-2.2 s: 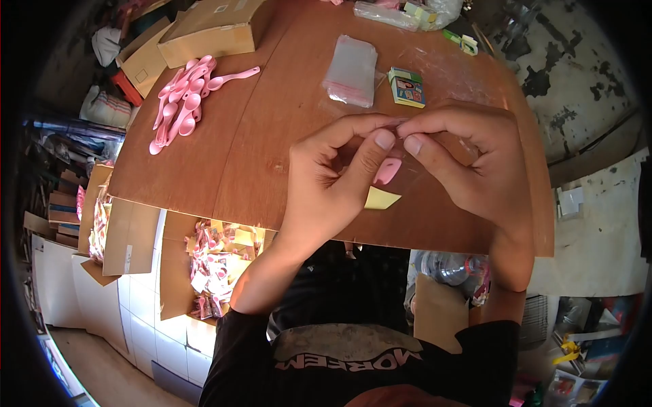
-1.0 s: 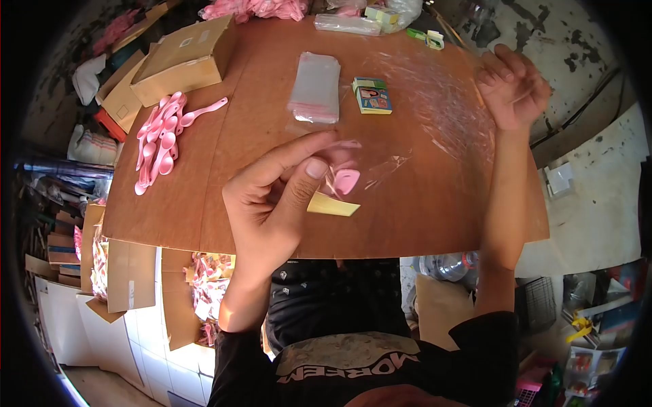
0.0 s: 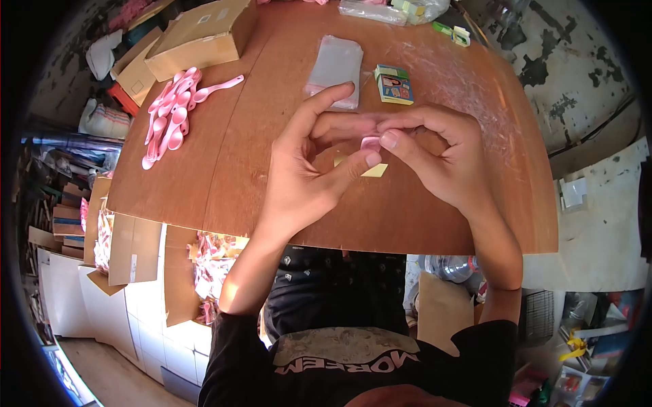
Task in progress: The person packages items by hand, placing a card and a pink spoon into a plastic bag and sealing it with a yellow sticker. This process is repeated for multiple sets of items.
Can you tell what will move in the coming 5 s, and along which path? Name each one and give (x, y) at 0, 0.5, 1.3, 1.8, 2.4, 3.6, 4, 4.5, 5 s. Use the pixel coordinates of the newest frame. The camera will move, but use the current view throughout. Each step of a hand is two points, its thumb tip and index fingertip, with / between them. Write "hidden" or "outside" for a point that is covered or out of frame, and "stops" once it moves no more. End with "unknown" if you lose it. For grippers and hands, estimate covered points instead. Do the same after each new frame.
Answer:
clear bag packed with card and pink spoon: (367, 151) (367, 175) (360, 184) (359, 186) (351, 186) hidden hidden hidden hidden
clear plastic bag: hidden hidden hidden hidden hidden (331, 71) (322, 105) (306, 152) (322, 152)
left hand: (374, 155)/(350, 89) (358, 149)/(357, 126) (334, 160)/(344, 151) (330, 160)/(344, 153) (332, 176)/(332, 150) (249, 119)/(266, 97) (314, 130)/(327, 114) (305, 128)/(309, 120) (332, 113)/(335, 115)
right hand: (389, 134)/(384, 128) (392, 152)/(385, 138) (394, 157)/(384, 150) (395, 161)/(383, 159) (379, 175)/(377, 156) (329, 117)/(335, 116) (340, 116)/(336, 118) (405, 104)/(404, 96) (415, 99)/(416, 97)

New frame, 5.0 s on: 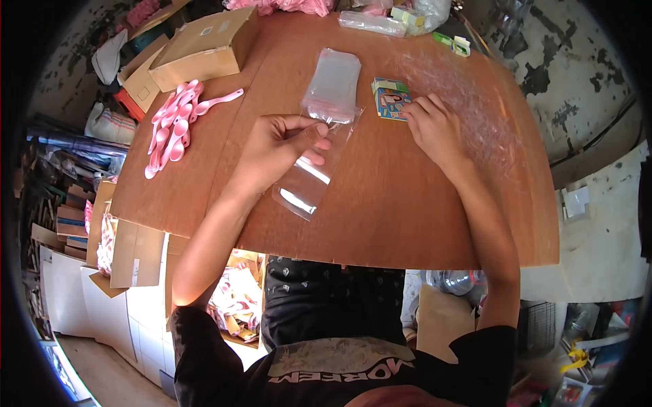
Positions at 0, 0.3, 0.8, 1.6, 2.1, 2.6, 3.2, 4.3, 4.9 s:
clear plastic bag: (314, 168) (316, 170) (315, 189) (320, 204) (323, 212) (301, 134) (190, 218) (187, 206) (262, 220)
blue printed card with yellow back: (393, 103) (392, 103) (377, 114) (325, 194) (307, 218) (259, 147) (167, 208) (163, 207) (231, 209)
pink plastic spoon: (218, 101) (218, 101) (218, 101) (218, 101) (218, 101) (218, 101) (218, 101) (300, 161) (311, 226)
left hand: (323, 129)/(327, 131) (328, 136)/(331, 139) (333, 154)/(335, 154) (350, 184)/(350, 177) (346, 188)/(353, 160) (302, 225)/(296, 189) (164, 198)/(169, 175) (158, 197)/(167, 174) (252, 208)/(241, 166)
right hand: (410, 112)/(411, 111) (409, 116)/(407, 113) (422, 116)/(421, 104) (361, 187)/(354, 172) (350, 207)/(340, 195) (355, 145)/(321, 128) (239, 223)/(229, 215) (343, 165)/(342, 152) (349, 235)/(349, 220)

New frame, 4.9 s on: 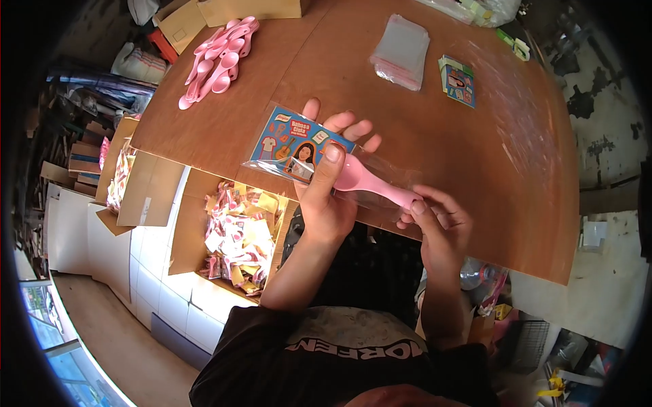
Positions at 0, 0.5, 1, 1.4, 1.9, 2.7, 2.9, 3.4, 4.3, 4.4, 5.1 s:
clear plastic bag: (331, 166) (406, 171) (478, 121) (462, 129) (443, 155) (467, 179) (478, 192) (435, 147) (463, 116) (456, 130) (423, 154)
blue printed card with yellow back: (301, 147) (380, 160) (455, 123) (447, 146) (421, 183) (442, 189) (444, 209) (414, 171) (457, 134) (450, 144) (416, 181)
pink plastic spoon: (374, 184) (405, 168) (483, 123) (476, 136) (453, 167) (468, 193) (470, 210) (436, 158) (474, 128) (473, 134) (443, 150)
left hand: (329, 149)/(313, 103) (397, 143)/(412, 139) (395, 128)/(455, 161) (430, 162)/(437, 121) (439, 114)/(444, 104) (462, 159)/(478, 135) (464, 170)/(481, 147) (407, 115)/(405, 81) (458, 161)/(437, 70) (463, 163)/(453, 75) (407, 132)/(411, 120)
right hand: (414, 202)/(413, 187) (444, 189)/(465, 157) (531, 110)/(534, 99) (497, 83)/(497, 76) (485, 98)/(485, 90) (508, 141)/(509, 134) (501, 158)/(505, 146) (536, 112)/(533, 106) (488, 125)/(493, 115) (486, 124)/(488, 118) (453, 145)/(444, 136)

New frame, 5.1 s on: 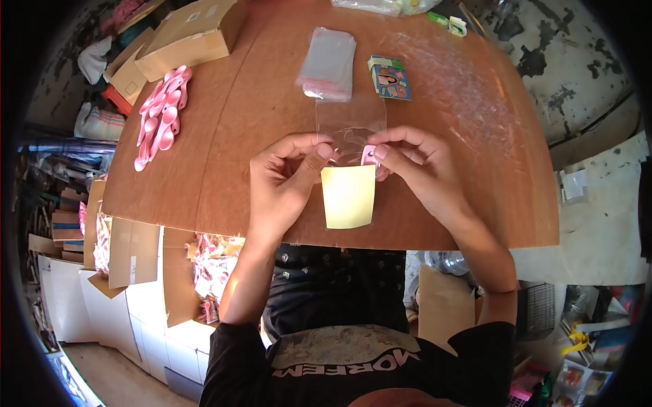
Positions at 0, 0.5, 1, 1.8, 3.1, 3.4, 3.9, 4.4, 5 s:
clear plastic bag: (349, 168) (343, 184) (339, 194) (335, 199) (306, 230) (221, 268) hidden hidden hidden
blue printed card with yellow back: (348, 196) (341, 200) (337, 204) (332, 207) (303, 239) (222, 273) hidden hidden hidden
pink plastic spoon: (368, 159) (361, 162) (359, 168) (354, 172) (329, 206) hidden hidden hidden hidden
left hand: (327, 152)/(330, 138) (317, 159)/(323, 142) (311, 162)/(320, 150) (311, 169)/(318, 162) (284, 231)/(284, 196) (212, 266)/(207, 252) (247, 271)/(250, 262) (275, 321)/(296, 306) (276, 301)/(295, 270)
right hand: (378, 150)/(369, 143) (372, 152)/(365, 143) (376, 161)/(364, 159) (373, 169)/(359, 167) (357, 209)/(346, 169) (370, 183)/(359, 157) (326, 70)/(327, 64) (336, 64)/(340, 63) (338, 61)/(336, 60)

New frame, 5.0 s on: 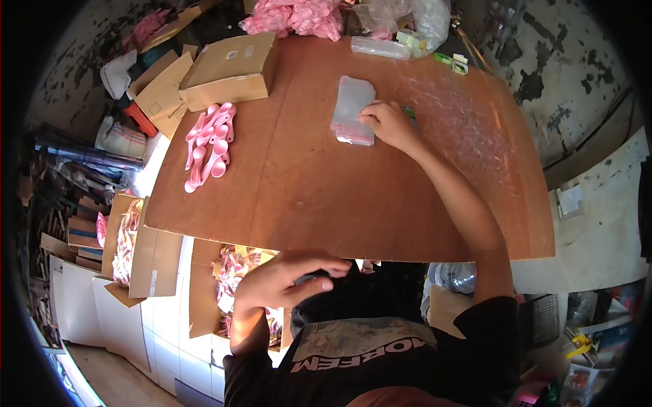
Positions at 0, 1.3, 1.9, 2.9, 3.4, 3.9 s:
clear plastic bag: (352, 110) (360, 131) (364, 94) (370, 82) (370, 77) (370, 86)
blue printed card with yellow back: hidden (413, 111) (410, 62) (409, 62) (410, 55) (388, 76)
left hand: (331, 288)/(346, 266) (363, 114)/(364, 118) (380, 71)/(381, 73) (385, 65)/(387, 66) (380, 59)/(382, 60) (387, 69)/(388, 71)
right hand: (365, 116)/(363, 114) (434, 117)/(432, 109) (435, 58)/(432, 58) (431, 59)/(429, 58) (432, 53)/(431, 54) (411, 68)/(409, 66)

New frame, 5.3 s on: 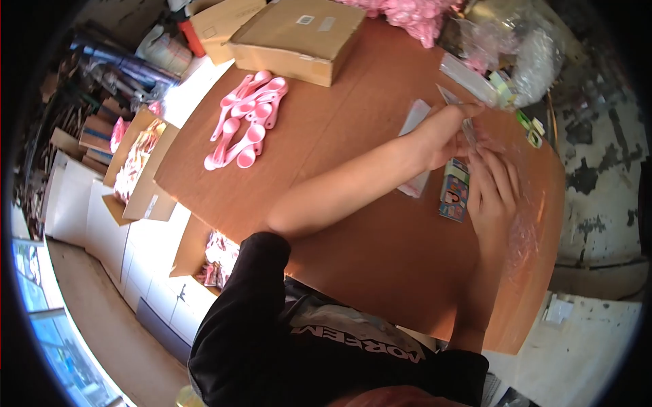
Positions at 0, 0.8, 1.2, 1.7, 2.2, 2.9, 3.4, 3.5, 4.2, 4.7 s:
clear plastic bag: (464, 124) (412, 45) (398, 35) (385, 28) (383, 30) (440, 74) (426, 97) (436, 102) (482, 135) (491, 174)
blue printed card with yellow back: (453, 104) (377, 21) (371, 16) (355, 11) (355, 11) (404, 45) (400, 85) (413, 91) (451, 113) (480, 183)
pink plastic spoon: hidden hidden hidden hidden hidden (491, 133) (505, 169) (518, 167) (491, 147) (494, 174)
pile of pink spoons: (247, 117) (245, 113) (263, 117) (268, 117) (290, 123) (295, 120) stops
left hand: (481, 106)/(482, 116) (412, 18)/(409, 9) (402, 16)/(382, 2) (384, 5)/outside (383, 6)/outside (429, 41)/(429, 39) (416, 75)/(415, 74) (422, 77)/(423, 79) (468, 98)/(473, 112) (463, 64)/(430, 32)
right hand: (481, 165)/(476, 152) (232, 177)/(209, 160) (285, 165)/(263, 149) (223, 126)/(209, 118) (263, 131)/(255, 127) (489, 133)/(514, 104) (530, 172)/(540, 151) (536, 181)/(546, 166) (513, 168)/(520, 160) (503, 164)/(507, 153)

